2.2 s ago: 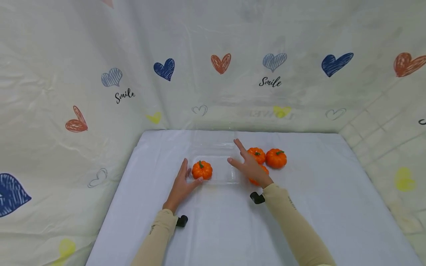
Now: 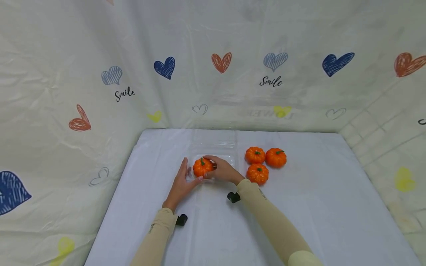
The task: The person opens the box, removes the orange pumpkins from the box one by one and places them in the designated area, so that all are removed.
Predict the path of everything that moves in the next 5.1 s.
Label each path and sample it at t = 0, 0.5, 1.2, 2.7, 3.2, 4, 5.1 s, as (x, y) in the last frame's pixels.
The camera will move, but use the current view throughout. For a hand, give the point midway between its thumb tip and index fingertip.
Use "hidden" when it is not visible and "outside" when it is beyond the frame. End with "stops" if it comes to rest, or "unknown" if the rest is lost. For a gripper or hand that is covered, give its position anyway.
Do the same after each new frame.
small orange pumpkin: (203, 168) (206, 163) (216, 158) (248, 155) (258, 156) (269, 159) (281, 167)
right hand: (208, 167) (211, 160) (221, 157) (256, 153) (265, 153) (277, 155) (290, 165)

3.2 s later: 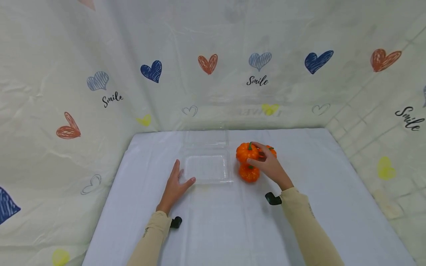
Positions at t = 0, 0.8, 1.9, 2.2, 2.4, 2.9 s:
small orange pumpkin: (248, 154) (259, 156) (271, 164) (273, 168) (273, 170) (272, 172)
right hand: (255, 151) (267, 152) (279, 162) (281, 165) (281, 167) (280, 170)

